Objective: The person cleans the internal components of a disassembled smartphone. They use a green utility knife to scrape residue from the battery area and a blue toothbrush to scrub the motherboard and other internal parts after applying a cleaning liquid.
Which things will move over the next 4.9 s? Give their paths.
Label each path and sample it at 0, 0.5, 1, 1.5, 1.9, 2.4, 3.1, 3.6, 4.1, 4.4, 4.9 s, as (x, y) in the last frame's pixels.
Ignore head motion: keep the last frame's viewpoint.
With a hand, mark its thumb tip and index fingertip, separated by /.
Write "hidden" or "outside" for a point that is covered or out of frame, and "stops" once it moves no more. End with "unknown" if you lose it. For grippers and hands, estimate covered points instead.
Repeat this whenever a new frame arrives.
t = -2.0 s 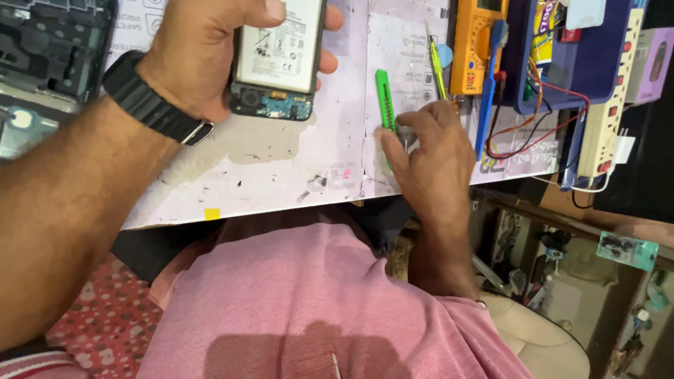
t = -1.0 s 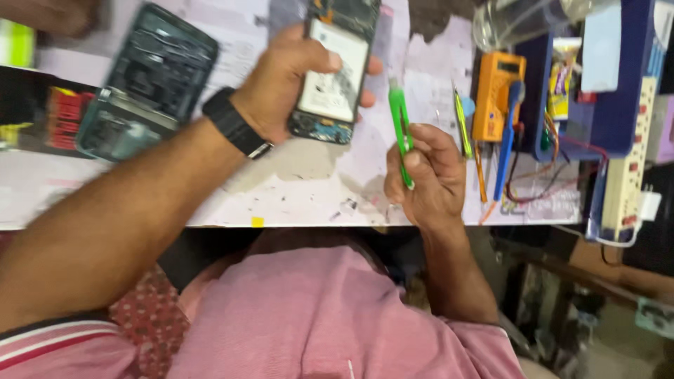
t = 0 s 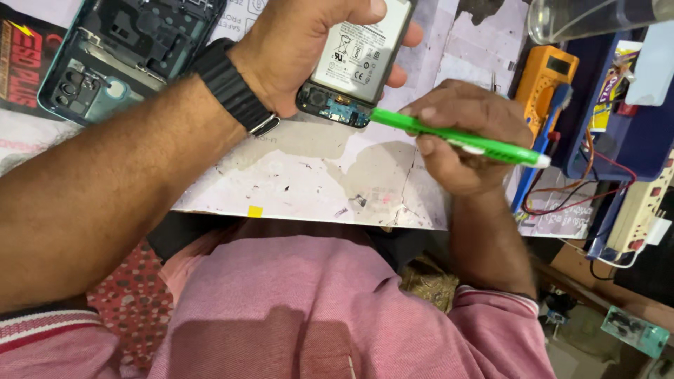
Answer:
opened Samsung smartphone with exposed battery: (365, 37) (365, 34) (366, 36) (364, 39) (367, 38) (373, 42) (381, 50) (371, 48) (374, 43) (373, 41) (380, 47)
green utility knife: (458, 138) (463, 129) (461, 133) (459, 132) (464, 124) (467, 121) (466, 115) (470, 122) (474, 110) (471, 104) (507, 96)
left hand: (374, 9)/(401, 5) outside/(401, 9) outside/(402, 5) outside/(401, 7) outside/(402, 4) outside/(406, 6) (397, 4)/(412, 16) outside/(409, 9) outside outside outside/(417, 8)
right hand: (420, 128)/(428, 112) (427, 123)/(441, 107) (423, 129)/(439, 112) (422, 124)/(436, 113) (431, 129)/(442, 107) (440, 130)/(451, 106) (448, 123)/(452, 106) (452, 131)/(458, 104) (460, 114)/(464, 100) (461, 106)/(464, 95) (509, 96)/(501, 87)

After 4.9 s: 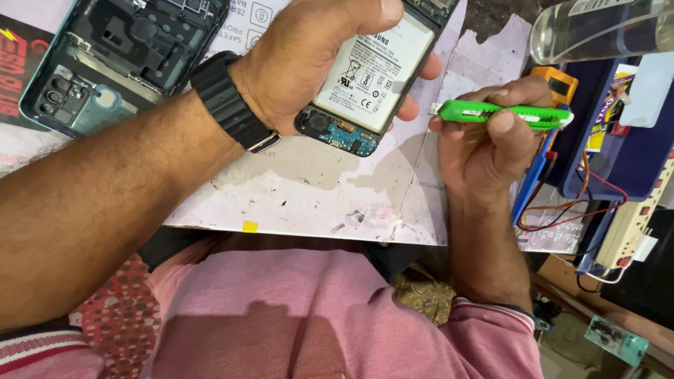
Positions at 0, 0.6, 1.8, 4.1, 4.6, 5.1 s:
opened Samsung smartphone with exposed battery: (381, 64) (377, 62) (389, 55) hidden (376, 111) (424, 77)
green utility knife: (503, 115) (503, 113) (473, 95) (430, 160) (431, 167) (431, 167)
left hand: (390, 10)/(419, 27) (385, 4)/(420, 25) (419, 93)/(425, 52) unknown
right hand: (505, 115)/(498, 105) (504, 114)/(497, 104) (482, 88)/(470, 83) (438, 172)/(445, 162) (382, 116)/(450, 62) (331, 127)/(399, 70)

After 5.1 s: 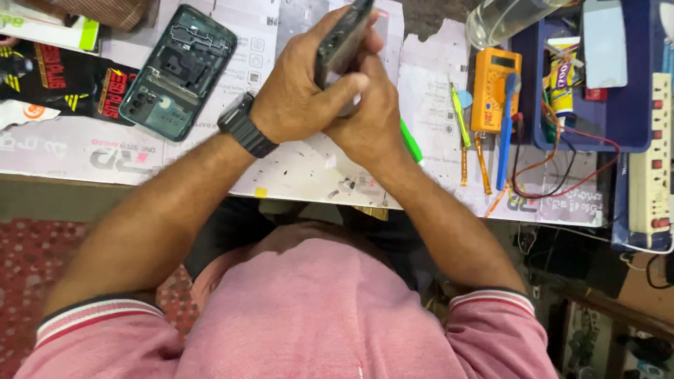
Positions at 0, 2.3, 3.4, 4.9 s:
opened Samsung smartphone with exposed battery: (343, 42) (328, 126) stops
green utility knife: (405, 134) (405, 134) (401, 124) (427, 107)
left hand: (362, 89)/(370, 21) (332, 107)/(328, 107) (369, 82)/(372, 62) (337, 134)/(299, 85)
right hand: (311, 106)/(342, 55) (404, 106)/(419, 84) (401, 126)/(407, 100) (382, 105)/(396, 81)

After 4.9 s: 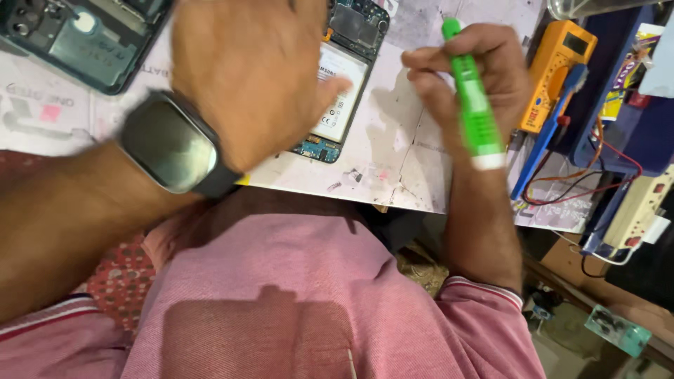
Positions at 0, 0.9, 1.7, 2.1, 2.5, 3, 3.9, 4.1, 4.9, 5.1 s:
opened Samsung smartphone with exposed battery: (339, 82) (319, 70) (399, 35) (397, 43) (394, 49) (398, 54) (394, 55) stops
green utility knife: (472, 95) (391, 91) (521, 45) (519, 54) (516, 60) (518, 70) (513, 66) stops
left hand: (346, 97)/(309, 13) (347, 40)/(330, 41) (388, 11)/(385, 22) (387, 18)/(388, 30) (381, 29)/(373, 38) (383, 33)/(361, 54) (382, 34)/(366, 44) stops
right hand: (416, 74)/(444, 45) (375, 67)/(398, 55) (451, 36)/(467, 29) (442, 48)/(469, 15) (438, 53)/(467, 22) (435, 62)/(469, 27) (435, 58)/(463, 21) (437, 58)/(467, 24) stops

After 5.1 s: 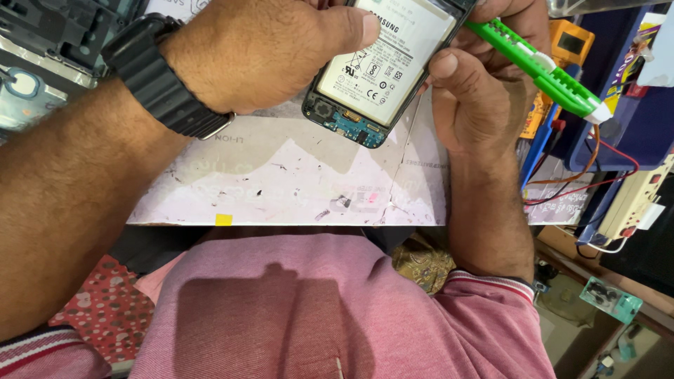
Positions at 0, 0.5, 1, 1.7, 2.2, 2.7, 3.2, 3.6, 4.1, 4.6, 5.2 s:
opened Samsung smartphone with exposed battery: (391, 48) (389, 47) (386, 42) (393, 41) (392, 39) (392, 39) (392, 40) (396, 40) (367, 30) (352, 43) (349, 75)
green utility knife: (539, 67) (535, 67) (528, 58) (535, 64) (523, 64) (521, 68) (520, 69) (525, 71) (452, 121) (510, 125) (547, 122)
left hand: (375, 29)/(354, 40) (377, 26)/(355, 35) (373, 31)/(362, 16) (374, 30)/(361, 21) (376, 28)/(361, 21) (378, 28)/(358, 18) (379, 24)/(360, 30) (382, 24)/(358, 29) (343, 13)/outside (326, 17)/outside (322, 47)/outside
right hand: (442, 58)/(481, 14) (442, 52)/(476, 14) (440, 44)/(473, 13) (442, 44)/(483, 12) (444, 44)/(486, 7) (444, 44)/(483, 13) (444, 48)/(485, 10) (450, 45)/(488, 8) (450, 77)/(435, 73) (439, 105)/(463, 84) (433, 84)/(446, 82)

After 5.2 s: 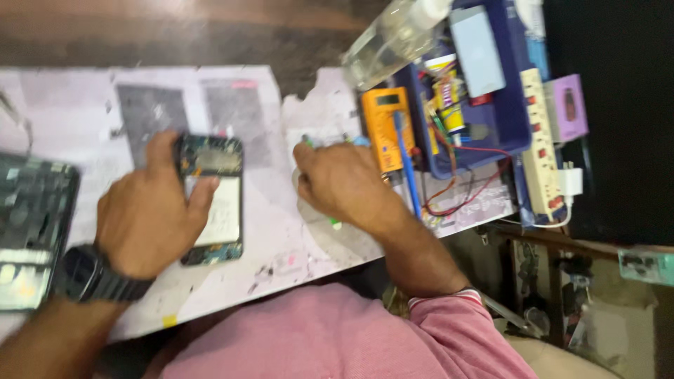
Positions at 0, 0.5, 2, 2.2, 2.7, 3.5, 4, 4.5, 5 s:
opened Samsung smartphone with exposed battery: (212, 198) (174, 218) stops
green utility knife: (320, 181) (288, 169) stops
small black phone speaker cover: hidden hidden (139, 135) (187, 157) (214, 175) (228, 180) (248, 215) (229, 229) (226, 227)
left hand: (213, 181)/(170, 137) (188, 195)/(178, 176) (56, 178)/(32, 153) (133, 166)/(129, 148) (197, 171)/(194, 171) (207, 173)/(201, 167) (165, 206)/(156, 202) (176, 235)/(172, 220) (183, 233)/(178, 222)
right hand: (304, 171)/(312, 166) (244, 180)/(239, 170) (161, 146)/(153, 135) (202, 171)/(196, 158) (229, 208)/(223, 165) (257, 194)/(240, 180) (262, 235)/(256, 208) (248, 237)/(239, 219) (243, 241)/(237, 218)

